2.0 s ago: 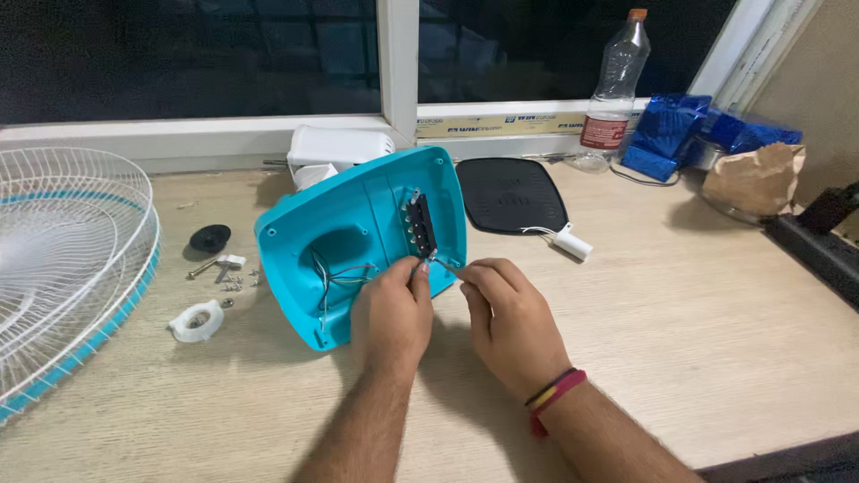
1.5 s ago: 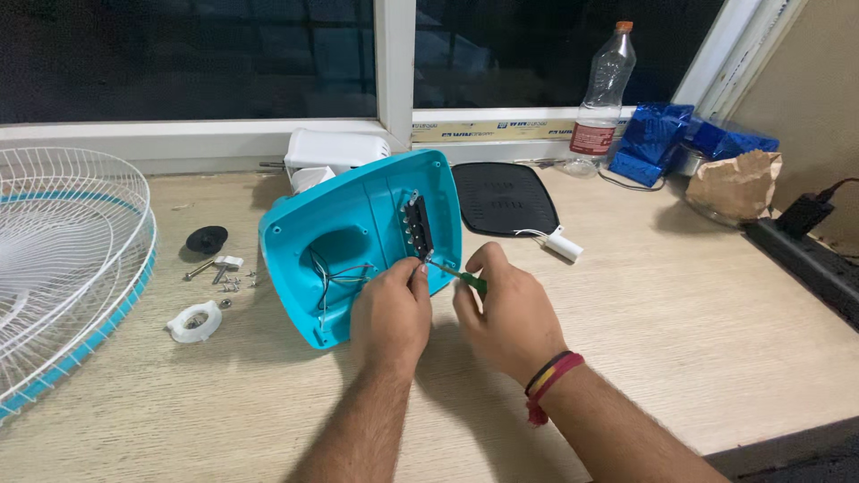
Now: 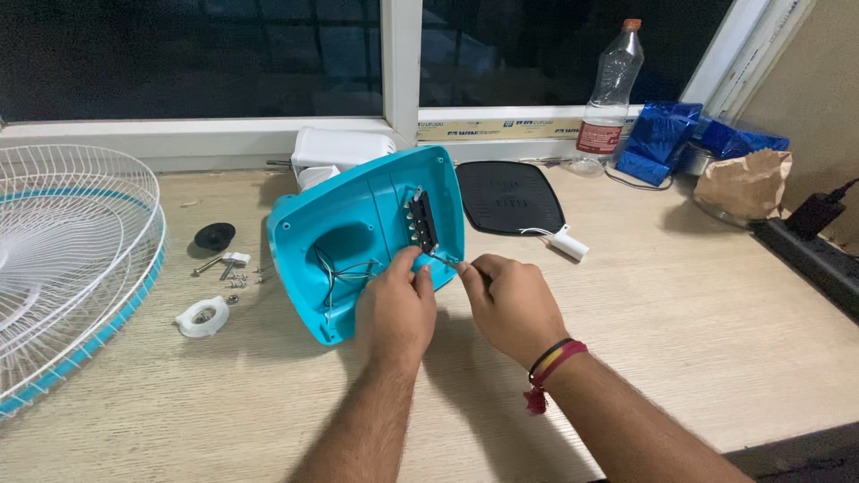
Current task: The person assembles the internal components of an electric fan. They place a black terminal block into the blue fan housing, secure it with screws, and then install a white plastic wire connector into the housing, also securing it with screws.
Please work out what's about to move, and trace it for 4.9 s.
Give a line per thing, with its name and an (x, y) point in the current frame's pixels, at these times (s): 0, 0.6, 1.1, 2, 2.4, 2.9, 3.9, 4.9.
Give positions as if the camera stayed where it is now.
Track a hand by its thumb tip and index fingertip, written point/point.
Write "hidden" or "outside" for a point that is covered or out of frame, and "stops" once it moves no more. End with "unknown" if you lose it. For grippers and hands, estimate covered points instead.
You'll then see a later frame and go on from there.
turquoise fan base housing: (366, 241) (367, 240) (368, 241) (368, 241) (365, 240) (364, 241) (362, 241) (341, 230)
green-handled screwdriver: (460, 268) (458, 265) (455, 265) (459, 271) (478, 280) (468, 286) (464, 287) (451, 273)
small metal screw: (429, 255) (432, 253) hidden hidden (439, 250) (430, 256) (428, 256) (412, 245)
left hand: (425, 268)/(415, 251) (425, 268)/(416, 251) (430, 276)/(415, 252) (430, 278)/(416, 250) (432, 275)/(418, 251) (428, 274)/(417, 252) (426, 276)/(413, 251) (409, 256)/(400, 242)
right hand: (464, 268)/(470, 292) (459, 266)/(475, 282) (458, 265)/(468, 279) (461, 275)/(465, 270) (478, 287)/(474, 280) (460, 293)/(464, 285) (456, 292)/(460, 285) (446, 283)/(452, 273)

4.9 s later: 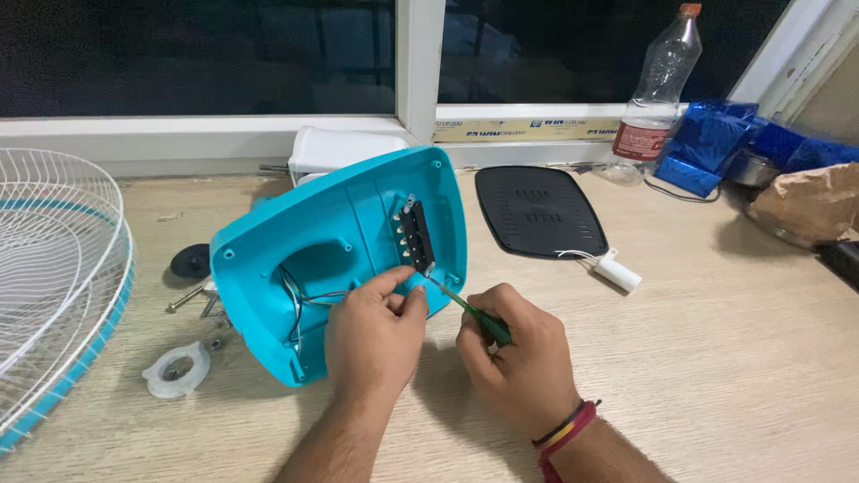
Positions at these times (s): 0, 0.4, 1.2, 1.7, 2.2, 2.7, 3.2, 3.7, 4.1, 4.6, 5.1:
turquoise fan base housing: (342, 258) (335, 263) (325, 266) (327, 268) (325, 266) (324, 263) (324, 261) (319, 265) (324, 258) (319, 255) (319, 251)
green-handled screwdriver: (474, 313) (464, 314) (450, 285) (450, 282) (441, 278) (445, 278) (454, 276) (434, 273) (437, 276) (431, 270) (464, 282)
left hand: (423, 290)/(412, 271) (426, 293)/(414, 269) (426, 299)/(411, 269) (428, 305)/(414, 271) (430, 313)/(410, 268) (427, 310)/(410, 263) (425, 310)/(410, 263) (428, 319)/(405, 255) (412, 311)/(406, 259) (423, 324)/(399, 257) (419, 314)/(396, 259)
right hand: (468, 325)/(475, 313) (458, 328)/(459, 311) (449, 286)/(469, 295) (450, 280)/(464, 291) (467, 302)/(465, 301) (467, 301)/(472, 294) (445, 282)/(446, 309) (450, 283)/(445, 283) (440, 276)/(437, 293) (437, 279)/(441, 285) (444, 285)/(452, 297)

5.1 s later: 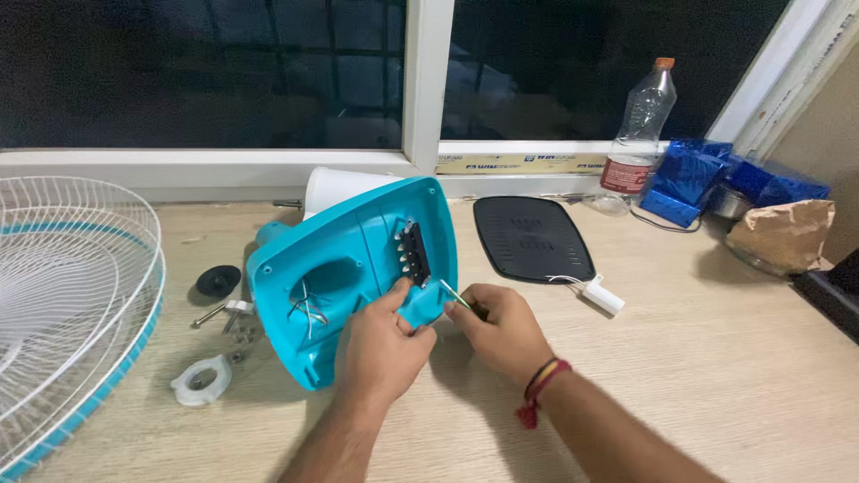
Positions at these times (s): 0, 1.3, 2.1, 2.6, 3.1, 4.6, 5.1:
turquoise fan base housing: (353, 274) (374, 306) (374, 306) (374, 306) (374, 306) (388, 310) (404, 328)
green-handled screwdriver: (464, 302) (474, 302) (440, 359) (454, 309) (457, 296) (516, 320) (507, 315)
left hand: (425, 331)/(403, 281) (423, 360)/(427, 346) (359, 374)/(342, 352) (257, 347)/(253, 336) (287, 337)/(271, 326) (336, 357)/(335, 323) (351, 275)/(321, 203)
right hand: (447, 305)/(454, 316) (454, 295)/(464, 308) (424, 367)/(433, 374) (441, 311)/(441, 332) (442, 300)/(438, 322) (460, 319)/(459, 315) (459, 316)/(454, 312)

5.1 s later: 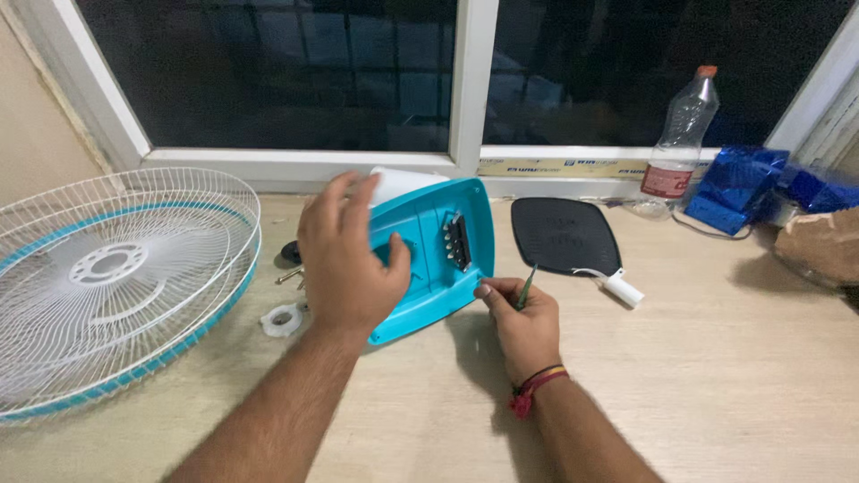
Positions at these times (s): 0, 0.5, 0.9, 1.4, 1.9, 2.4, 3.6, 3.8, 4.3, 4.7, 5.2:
turquoise fan base housing: (419, 258) (426, 242) (405, 239) (398, 242) (394, 236) (390, 231) (391, 233) (393, 232) (391, 230) (388, 231) (382, 229)
green-handled screwdriver: (525, 290) (517, 295) (519, 294) (497, 239) (485, 226) (478, 226) (468, 231) (471, 231) (473, 217) (485, 227) (471, 223)
small metal screw: (479, 283) (472, 289) (469, 290) (450, 234) (442, 227) (441, 226) hidden hidden hidden (443, 227) hidden
left hand: (391, 241)/(371, 182) (442, 209)/(449, 174) (444, 216)/(433, 192) (444, 220)/(432, 197) (437, 220)/(433, 201) (435, 220)/(434, 207) (437, 227)/(426, 198) (439, 224)/(429, 199) (436, 228)/(428, 202) (431, 227)/(430, 199) (429, 226)/(429, 201)
right hand: (482, 287)/(478, 285) (473, 294)/(474, 293) (472, 296)/(474, 292) (455, 239)/(455, 235) (447, 229)/(444, 229) (449, 230)/(442, 230) (441, 238)/(448, 235) (442, 233)/(451, 231) (448, 231)/(451, 227) stops

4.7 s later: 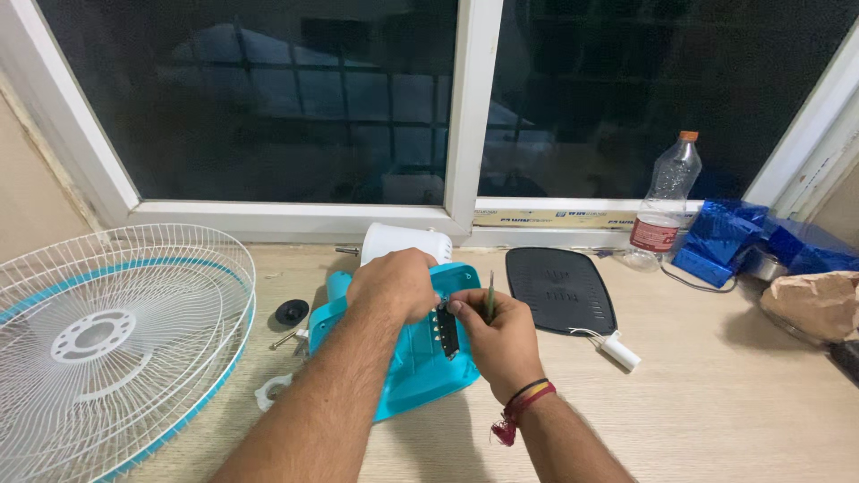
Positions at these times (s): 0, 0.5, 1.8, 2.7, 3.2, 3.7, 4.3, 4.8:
green-handled screwdriver: (489, 301) (475, 296) (468, 295) (466, 298) stops

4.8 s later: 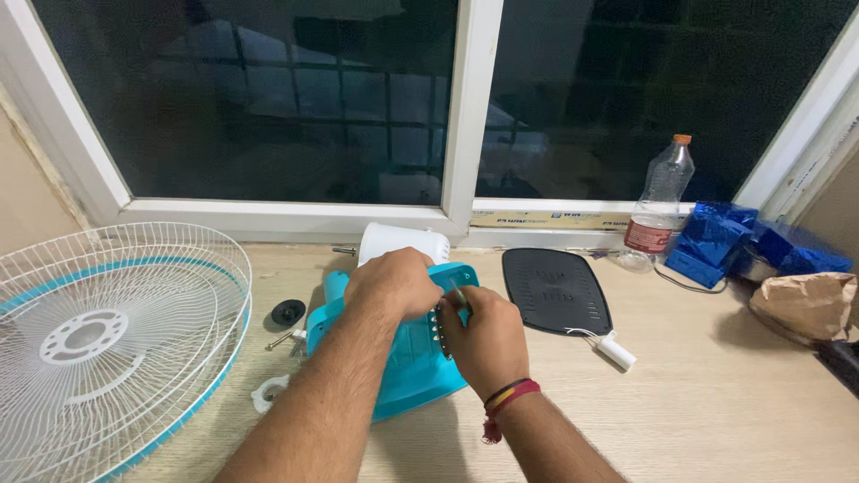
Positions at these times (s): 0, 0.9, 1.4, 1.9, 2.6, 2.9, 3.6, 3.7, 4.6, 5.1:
green-handled screwdriver: (463, 301) (494, 314) (489, 329) (477, 316) (460, 304) (464, 307) (459, 305) (457, 305) (464, 305) (470, 304)
left hand: (436, 299)/(428, 270) (441, 298)/(428, 270) (442, 297)/(428, 270) (442, 301)/(430, 269) (448, 303)/(430, 271) (449, 300)/(431, 278) (447, 301)/(430, 279) (448, 298)/(431, 274) (417, 298)/(432, 268) (411, 300)/(433, 268)
right hand: (444, 305)/(447, 305) (487, 326)/(486, 310) (473, 325)/(471, 310) (471, 318)/(473, 315) (471, 312)/(481, 310) (471, 312)/(475, 319) (466, 312)/(477, 324) (468, 316)/(478, 318) (469, 311)/(481, 323) (473, 309)/(485, 319)

